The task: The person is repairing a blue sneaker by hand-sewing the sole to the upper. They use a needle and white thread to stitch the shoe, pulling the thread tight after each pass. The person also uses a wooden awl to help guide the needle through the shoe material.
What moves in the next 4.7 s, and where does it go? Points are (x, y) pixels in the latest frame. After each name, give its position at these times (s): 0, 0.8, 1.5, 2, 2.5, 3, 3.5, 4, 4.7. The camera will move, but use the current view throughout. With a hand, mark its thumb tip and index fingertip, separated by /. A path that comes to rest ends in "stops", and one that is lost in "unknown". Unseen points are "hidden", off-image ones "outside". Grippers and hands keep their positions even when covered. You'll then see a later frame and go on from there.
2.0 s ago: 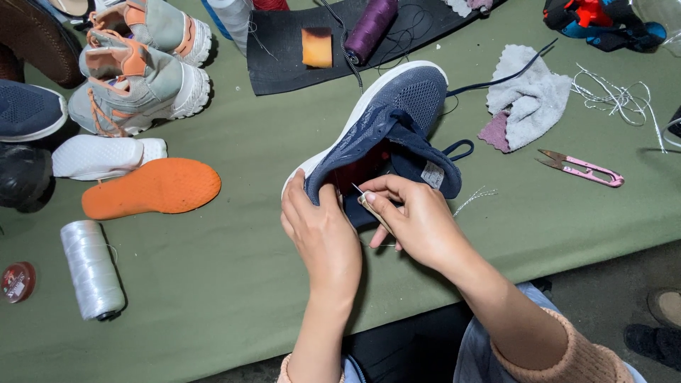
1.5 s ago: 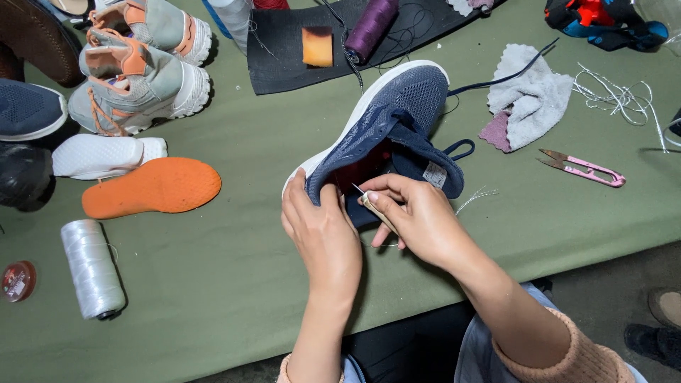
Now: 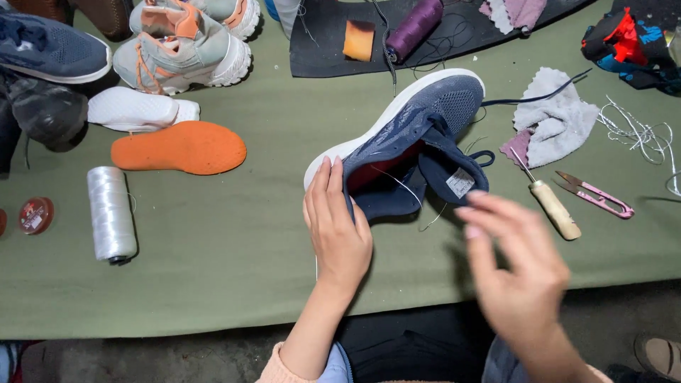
navy blue sneaker with white sole: (399, 144) (404, 136) (423, 118) (401, 119) (405, 112) (404, 108) (395, 109) (403, 109) (423, 121)
length of white sewing thread: (410, 194) (410, 194) (404, 187) (400, 182) (450, 188) (441, 190) (447, 173) (453, 158) (414, 200)
left hand: (345, 205)/(337, 164) (366, 184)/(344, 167) (367, 156)/(357, 162) (362, 151)/(359, 170) (343, 146)/(351, 159) (330, 147)/(334, 168) (312, 155)/(322, 171) (316, 144)/(326, 158) (338, 155)/(348, 177)
right hand: (474, 225)/(462, 213) (414, 162)/(402, 151) (403, 151)/(399, 159) (402, 148)/(382, 144) (364, 180)/(367, 176) (354, 195)/(357, 197) (355, 192)/(356, 197) (383, 170)/(379, 199) (406, 190)/(401, 220)

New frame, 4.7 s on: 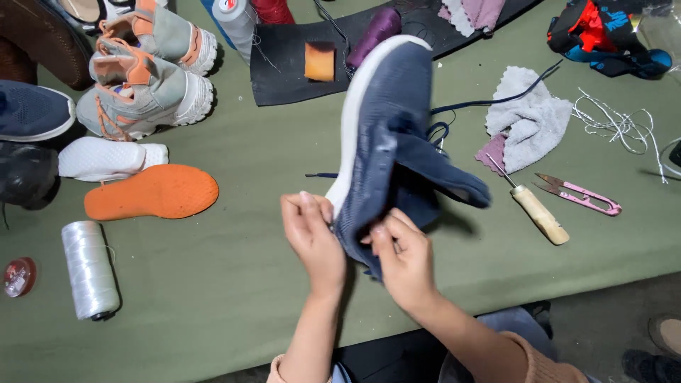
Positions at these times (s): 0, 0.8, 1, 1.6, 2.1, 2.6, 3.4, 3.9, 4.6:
navy blue sneaker with white sole: (385, 149) (454, 202) (454, 200) (453, 201) (443, 198) (444, 190) (448, 194) (371, 161) (375, 168)
length of white sewing thread: (385, 232) (344, 287) (343, 285) (344, 285) (344, 317) (281, 289) (281, 289) (378, 249) (345, 228)
left hand: (301, 194)/(315, 216) (385, 237)/(393, 246) (382, 237)/(391, 246) (381, 244)/(389, 250) (351, 246)/(350, 266) (183, 334)/(150, 315) (413, 253)/(406, 205) (322, 205)/(319, 175) (311, 202)/(311, 189)
right hand: (376, 222)/(376, 253) (438, 210)/(435, 225) (443, 211)/(439, 225) (451, 217)/(444, 228) (446, 224)/(439, 232) (438, 228)/(428, 234) (422, 193)/(403, 201) (434, 330)/(435, 343) (522, 214)/(533, 195)

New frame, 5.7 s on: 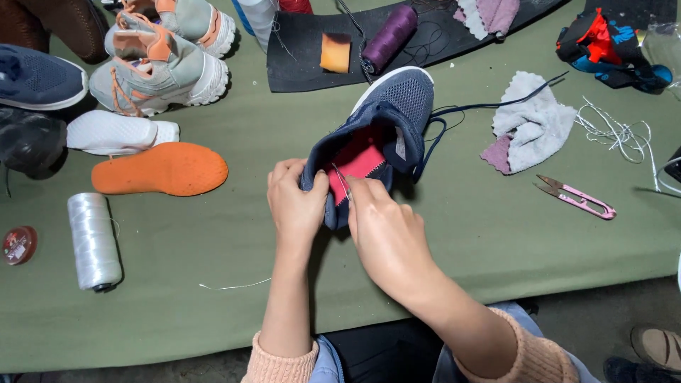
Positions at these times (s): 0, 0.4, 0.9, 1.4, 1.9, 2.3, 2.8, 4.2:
navy blue sneaker with white sole: (375, 140) (396, 155) (392, 155) (393, 155) (394, 155) (394, 154) (396, 158) (383, 148)
wooden-handled awl: (347, 189) (360, 203) (365, 183) (353, 188) (351, 186) (365, 196) (371, 208) (345, 185)
left hand: (323, 175)/(317, 168) (324, 172)/(334, 164) (329, 157)/(326, 171) (327, 159)/(325, 170) (329, 156)/(322, 169) (328, 157)/(322, 170) (328, 168)/(327, 165) (320, 166)/(323, 158)
right hand: (359, 205)/(348, 183) (363, 223)/(363, 195) (375, 204)/(372, 176) (359, 210)/(362, 189) (359, 209)/(358, 188) (359, 205)/(357, 186) (362, 217)/(358, 194) (354, 202)/(349, 185)

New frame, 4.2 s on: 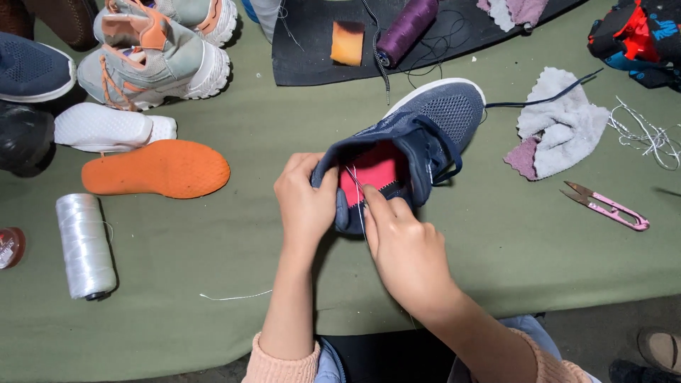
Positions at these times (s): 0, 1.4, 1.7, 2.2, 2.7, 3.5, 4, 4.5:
navy blue sneaker with white sole: (402, 151) (415, 160) (410, 137) (411, 138) (409, 139) (428, 177) (415, 146) (414, 143)
wooden-handled awl: (361, 191) hidden (366, 165) (366, 165) (376, 186) (383, 186) (387, 187) (367, 178)
left hand: (332, 169)/(335, 161) (346, 207)/(352, 177) (337, 155)/(343, 149) (336, 149)/(342, 151) (338, 151)/(344, 146) (352, 206)/(361, 195) (341, 157)/(340, 152) (341, 160)/(341, 155)
right hand: (371, 211)/(365, 192) (393, 236)/(396, 222) (384, 186)/(375, 169) (384, 190)/(374, 168) (385, 187)/(368, 170) (395, 244)/(392, 226) (387, 195)/(371, 177) (373, 187)/(363, 171)

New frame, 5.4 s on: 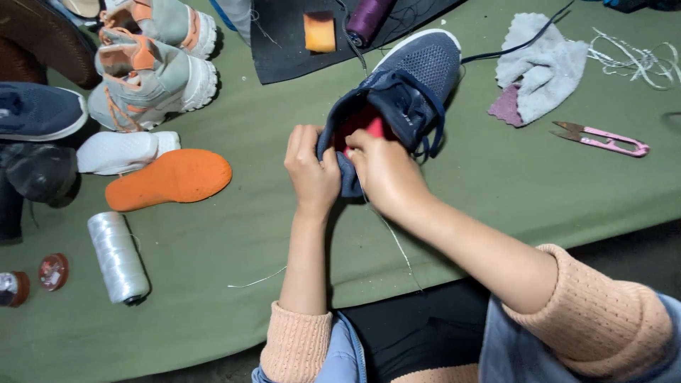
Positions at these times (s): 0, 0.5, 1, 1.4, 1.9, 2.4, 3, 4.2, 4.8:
navy blue sneaker with white sole: (394, 104) (392, 105) (393, 113) (390, 132) (388, 127) (386, 120) (390, 122) (390, 119) (404, 143)
wooden-handled awl: hidden hidden hidden hidden (410, 208) (396, 197) (408, 195) (396, 197) (390, 205)
length of white sewing thread: (396, 239) (385, 222) (383, 225) (396, 246) stops
left hand: (326, 146)/(329, 140) (328, 145)/(331, 142) (328, 154)/(330, 144) (351, 184)/(342, 170) (348, 178)/(336, 158) (332, 183)/(333, 153) (329, 186)/(338, 156) (329, 186)/(337, 154) (319, 136)/(331, 127)
right hand: (351, 152)/(346, 146) (357, 145)/(351, 139) (361, 157)/(354, 151) (385, 196)/(387, 206) (391, 200)/(389, 197) (385, 195)/(391, 190) (386, 191)/(391, 187) (385, 194)/(386, 188) (394, 200)/(405, 215)

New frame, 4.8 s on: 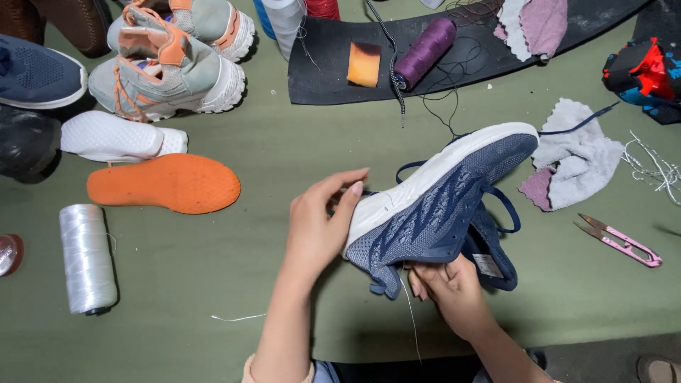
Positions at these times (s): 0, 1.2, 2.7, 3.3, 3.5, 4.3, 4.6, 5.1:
navy blue sneaker with white sole: (436, 205) (437, 201) (434, 198) (430, 199) (432, 199) (429, 206) (433, 216) (433, 219)
left hand: (358, 187)/(369, 177) (383, 227)/(373, 235) (369, 229)/(369, 231) (368, 230)/(373, 236) (366, 219)/(365, 232) (378, 256)/(369, 227) (359, 239)/(374, 233) (369, 242)/(376, 234)
right hand: (415, 262)/(423, 281) (415, 263)/(409, 269) (408, 264)/(401, 287) (407, 266)/(400, 285) (408, 267)/(399, 286) (407, 269)/(408, 287) (401, 277)/(409, 284) (401, 279)/(407, 264)

